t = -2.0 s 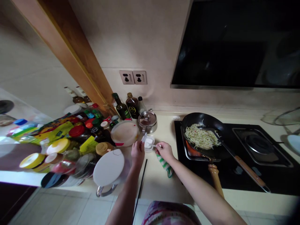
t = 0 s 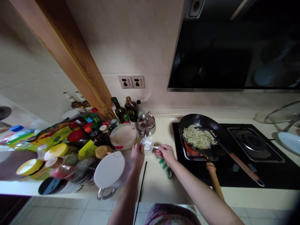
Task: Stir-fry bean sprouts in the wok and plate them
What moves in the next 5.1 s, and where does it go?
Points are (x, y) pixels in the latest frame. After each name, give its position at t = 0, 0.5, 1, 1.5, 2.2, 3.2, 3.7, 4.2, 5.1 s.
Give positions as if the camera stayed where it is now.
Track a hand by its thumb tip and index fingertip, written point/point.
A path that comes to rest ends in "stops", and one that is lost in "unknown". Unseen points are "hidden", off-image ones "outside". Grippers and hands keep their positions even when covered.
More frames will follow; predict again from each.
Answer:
small white seasoning spoon: (152, 146) (153, 147) (206, 132) (220, 135) hidden (157, 153) stops
black wok with wooden handle: (202, 136) (202, 136) (202, 136) (202, 136) (202, 136) (210, 135) (209, 136) stops
metal spatula with wooden handle: (231, 154) (231, 154) (231, 154) (231, 154) (231, 154) (243, 157) (234, 133) (260, 173) (244, 171)
bean sprouts: (199, 137) (199, 137) (199, 137) (199, 137) (199, 137) (216, 138) (206, 136) (225, 148) (215, 146)
left hand: (142, 145)/(143, 146) (142, 145)/(142, 146) (143, 146)/(142, 147) (144, 145)/(142, 147) (146, 148)/(147, 144) (236, 203)/(220, 196) (238, 202)/(221, 198) (239, 204)/(224, 201) (240, 215)/(223, 205)
right hand: (158, 146)/(158, 149) (158, 147)/(159, 150) (215, 135)/(217, 138) (231, 142)/(229, 143) (149, 160)/(149, 150) (277, 174)/(266, 173) (255, 132)/(245, 131) outside/(286, 201) (274, 186)/(257, 182)

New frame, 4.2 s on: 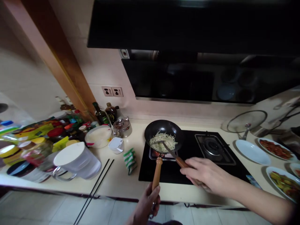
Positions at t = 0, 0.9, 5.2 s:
metal spatula with wooden handle: (176, 157) (167, 157) (158, 150)
left hand: (161, 183)/(159, 186) (158, 191)/(158, 191) unknown
right hand: (184, 173)/(179, 173) (173, 163)/(168, 162) (126, 169)/(132, 163)

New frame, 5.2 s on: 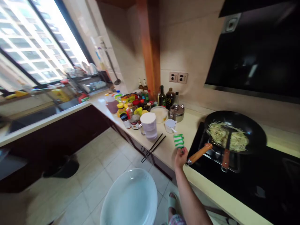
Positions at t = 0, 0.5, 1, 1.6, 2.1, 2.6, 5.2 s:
black wok with wooden handle: (234, 132) (231, 129) (225, 134) (227, 136) stops
metal spatula with wooden handle: (227, 148) (227, 148) (227, 148) (227, 148) (227, 148) (227, 148) (271, 139)
pale blue oval plate: hidden hidden (155, 155) (151, 153) (165, 149) (167, 152) hidden
green and white striped cloth: (179, 141) (179, 141) (179, 141) (180, 144) (165, 136) (168, 137) (221, 131)
bean sprouts: (228, 136) (227, 132) (221, 136) (219, 136) (219, 136) (219, 136) (223, 138)
right hand: (179, 148)/(182, 146) (203, 160)/(198, 163) (227, 190)/(210, 184) (182, 145)/(183, 143) (162, 144)/(161, 140) (165, 147)/(164, 144) (291, 143)/(282, 142)

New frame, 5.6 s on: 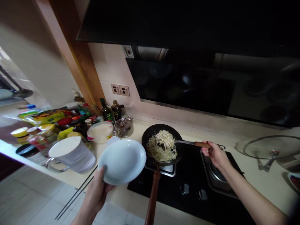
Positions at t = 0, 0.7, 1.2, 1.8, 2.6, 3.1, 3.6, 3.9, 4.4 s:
metal spatula with wooden handle: (193, 143) (193, 127) (188, 136) (195, 134) (184, 148) (187, 140) (191, 128) (182, 118) (175, 144)
pale blue oval plate: (122, 161) (158, 138) (158, 137) (148, 139) (128, 146) (137, 142) (159, 144) (157, 144) (148, 144)
bean sprouts: (162, 146) (162, 130) (159, 137) (150, 140) (131, 148) (139, 144) (161, 143) (160, 142) (151, 143)
left hand: (110, 165)/(109, 168) (153, 141)/(152, 136) (154, 145)/(151, 139) (145, 148)/(141, 143) (122, 161)/(119, 152) (133, 152)/(130, 145) (154, 152)/(151, 146) (153, 153)/(149, 147) (145, 153)/(142, 144)
right hand: (207, 142)/(203, 141) (211, 121)/(206, 123) (199, 143)/(193, 138) (210, 143)/(206, 139) (197, 149)/(196, 149) unknown

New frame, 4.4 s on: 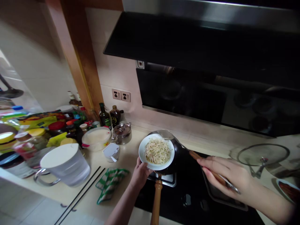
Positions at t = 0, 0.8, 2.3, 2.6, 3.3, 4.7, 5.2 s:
black wok with wooden handle: (162, 151) (162, 151) (162, 151) (162, 151) (158, 149) hidden (222, 170)
metal spatula with wooden handle: (191, 153) (226, 198) hidden hidden (218, 168) (246, 188) outside
pale blue oval plate: (157, 152) (159, 158) (250, 197) (254, 198) (267, 201) stops
bean sprouts: (157, 151) (160, 158) (250, 198) (254, 199) (265, 201) stops
left hand: (149, 161)/(145, 152) (150, 166)/(149, 156) (281, 205)/(276, 202) unknown
right hand: (206, 170)/(195, 165) outside/(250, 221) unknown

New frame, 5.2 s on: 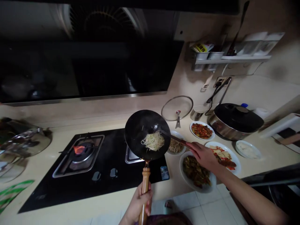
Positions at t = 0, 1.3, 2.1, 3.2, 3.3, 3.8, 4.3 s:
black wok with wooden handle: (147, 135) (157, 129) hidden (155, 125) (156, 125) (159, 123) (159, 125)
metal spatula with wooden handle: (178, 140) (199, 147) (200, 147) (187, 137) (183, 135) (198, 137) (192, 137)
left hand: (153, 189)/(150, 189) (177, 171)/(172, 171) unknown
right hand: (191, 149)/(185, 144) (214, 160)/(208, 154) (217, 160)/(212, 154) (196, 147)/(192, 141) (190, 144)/(186, 138) (213, 142)/(207, 138) (205, 143)/(199, 139)

